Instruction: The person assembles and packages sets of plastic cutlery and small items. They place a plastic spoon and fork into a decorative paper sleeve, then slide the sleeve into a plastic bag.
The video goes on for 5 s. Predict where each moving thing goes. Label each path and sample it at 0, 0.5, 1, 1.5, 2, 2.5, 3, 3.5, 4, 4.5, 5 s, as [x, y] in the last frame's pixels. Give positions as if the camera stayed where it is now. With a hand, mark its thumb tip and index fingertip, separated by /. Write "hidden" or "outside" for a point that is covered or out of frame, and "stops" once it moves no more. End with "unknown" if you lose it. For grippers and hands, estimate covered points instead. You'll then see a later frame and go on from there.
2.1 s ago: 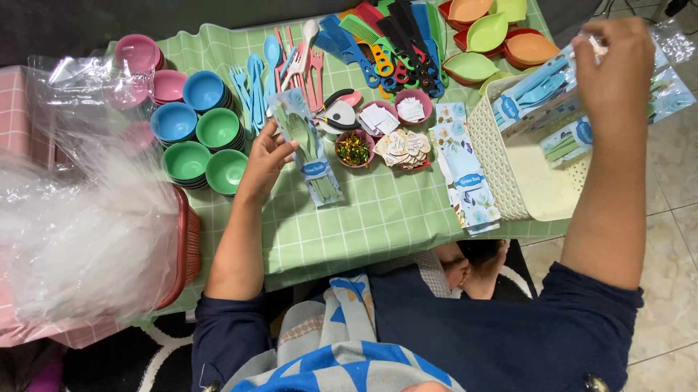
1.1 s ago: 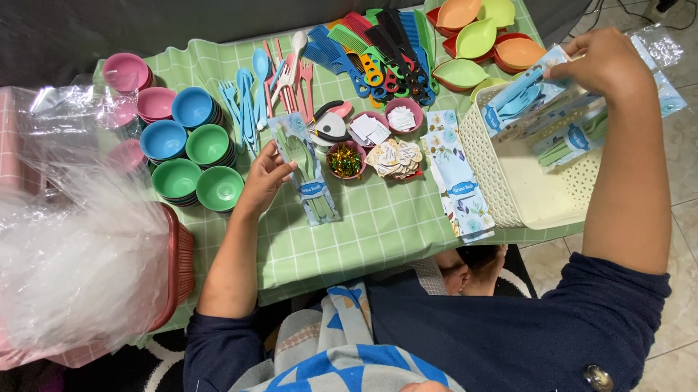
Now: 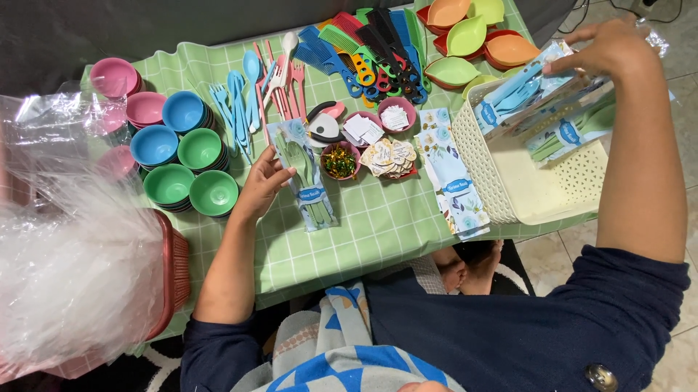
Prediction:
packaged green cutlery set: [303, 174] [303, 175] [302, 173] [295, 172] [287, 153] [278, 142] [300, 111] [312, 109] [313, 112] [311, 111] [315, 120]
left hand: [295, 170]/[290, 143] [296, 172]/[291, 144] [293, 171]/[290, 142] [290, 172]/[290, 149] [295, 175]/[293, 150] [289, 169]/[290, 165] [293, 174]/[295, 154] [298, 182]/[299, 158] [291, 182]/[296, 157] [288, 175]/[297, 153] [292, 181]/[301, 163]
right hand: [543, 72]/[568, 43] [552, 70]/[582, 48] [547, 60]/[588, 36] [327, 133]/[322, 104] [274, 115]/[279, 121] [258, 108]/[248, 97] [302, 81]/[300, 59] [320, 60]/[318, 58] [317, 67]/[319, 62] [316, 68]/[316, 61] [319, 64]/[320, 77]

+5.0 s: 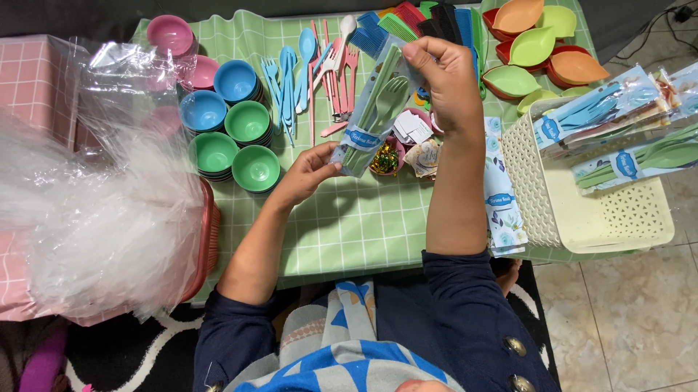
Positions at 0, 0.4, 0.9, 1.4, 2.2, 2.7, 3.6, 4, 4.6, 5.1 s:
packaged green cutlery set: [377, 107] [376, 108] [376, 107] [371, 87] [553, 43] [651, 155] [628, 154] stops
blue floral paper sleeve: [498, 184] [498, 184] [498, 184] [498, 184] [498, 184] [498, 184] [498, 184] [497, 165] [400, 156] [337, 159]
left hand: [342, 165]/[353, 149] [343, 168]/[350, 145] [337, 159]/[346, 137] [324, 142]/[323, 133] [318, 137]/[335, 127] [323, 139]/[338, 130] [317, 139]/[332, 129] [318, 140]/[334, 130] [361, 184]/[377, 171] [336, 163]/[345, 160]
right hand: [404, 46]/[401, 61] [389, 56]/[390, 53] [405, 50]/[397, 57] [400, 29]/[399, 34] [622, 28]/[617, 28] outside [516, 184]/[520, 181] [483, 188]/[494, 191] [401, 194]/[405, 203] [356, 165]/[361, 156]

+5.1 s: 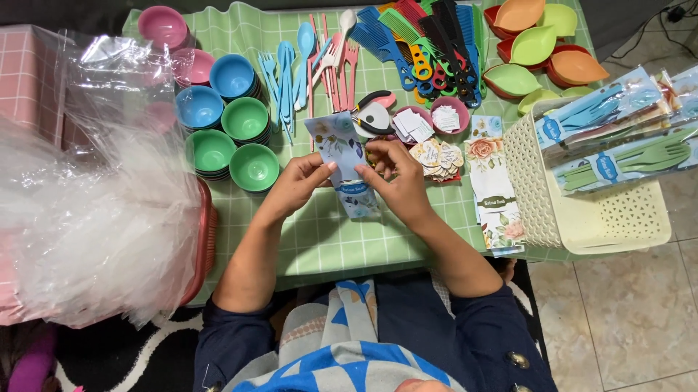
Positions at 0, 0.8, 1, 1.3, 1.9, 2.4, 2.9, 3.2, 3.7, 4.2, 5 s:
blue floral paper sleeve: [345, 164] [366, 151] [364, 136] [355, 130] [346, 154] [356, 165] [365, 197] [361, 199] [357, 186] [364, 172] [361, 175]
left hand: [338, 164]/[347, 162] [353, 180]/[353, 168] [353, 171]/[351, 164] [347, 165]/[346, 160] [338, 153]/[337, 151] [343, 161]/[340, 163] [353, 169]/[353, 172] [353, 173]/[353, 177] [342, 163]/[345, 163] [242, 163]/[201, 150] [167, 131]/[34, 115]
right hand: [359, 167]/[364, 158] [378, 155]/[384, 170] [371, 165]/[374, 163] [368, 172]/[376, 180] [360, 176]/[362, 177] [364, 173]/[373, 184] [374, 161]/[375, 167] [376, 165]/[378, 175] [366, 181]/[366, 178] [368, 182]/[380, 188] [369, 181]/[374, 185]

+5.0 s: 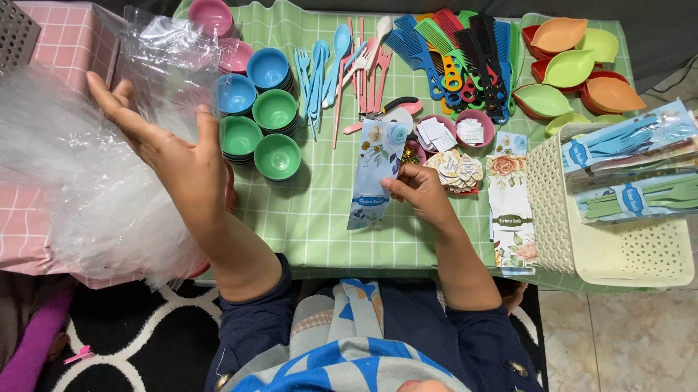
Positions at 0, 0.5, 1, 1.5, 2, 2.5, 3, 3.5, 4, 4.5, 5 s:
blue floral paper sleeve: [376, 173] [376, 172] [377, 173] [440, 135] [526, 108] [474, 69] [458, 52] [433, 49] [407, 70] [388, 72] [366, 79]
clear plastic bag: [169, 98] [178, 95] [165, 163] [327, 187] [367, 175] [369, 187] [366, 191] [377, 199] [377, 203] [360, 209] [357, 212]
left hand: [201, 110]/[90, 80] [193, 100]/[99, 78] [154, 144]/[147, 128] [309, 154]/[315, 145] [363, 130]/[370, 133] [377, 160]/[369, 153] [373, 152]/[375, 151] [381, 165]/[381, 167] [385, 168]/[384, 172] [380, 162]/[389, 159] [379, 161]/[388, 162]
right hand: [384, 182]/[388, 186] [384, 182]/[390, 188] [384, 182]/[392, 189] [455, 147]/[450, 149] [541, 132]/[534, 123] [495, 80]/[485, 97] [482, 51]/[472, 70] [459, 35]/[445, 51] [429, 53]/[419, 63] [413, 58]/[398, 65] [395, 68]/[381, 70]

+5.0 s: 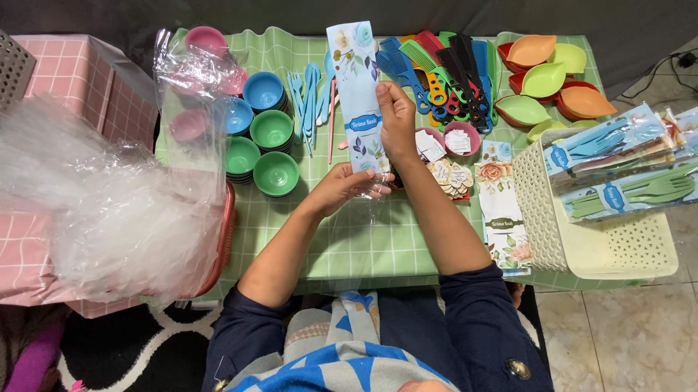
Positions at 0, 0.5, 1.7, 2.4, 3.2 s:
blue floral paper sleeve: [359, 98] [353, 94] [379, 89] [409, 80] [396, 92]
clear plastic bag: [357, 223] [353, 220] [347, 217] [347, 213] [342, 210]
left hand: [375, 173]/[384, 174] [369, 162]/[377, 165] [367, 164]/[372, 162] [369, 168]/[375, 158] [364, 160]/[365, 156]
right hand: [385, 87]/[372, 89] [375, 95]/[369, 97] [387, 109]/[391, 106] [411, 103]/[417, 98] [400, 112]/[408, 105]

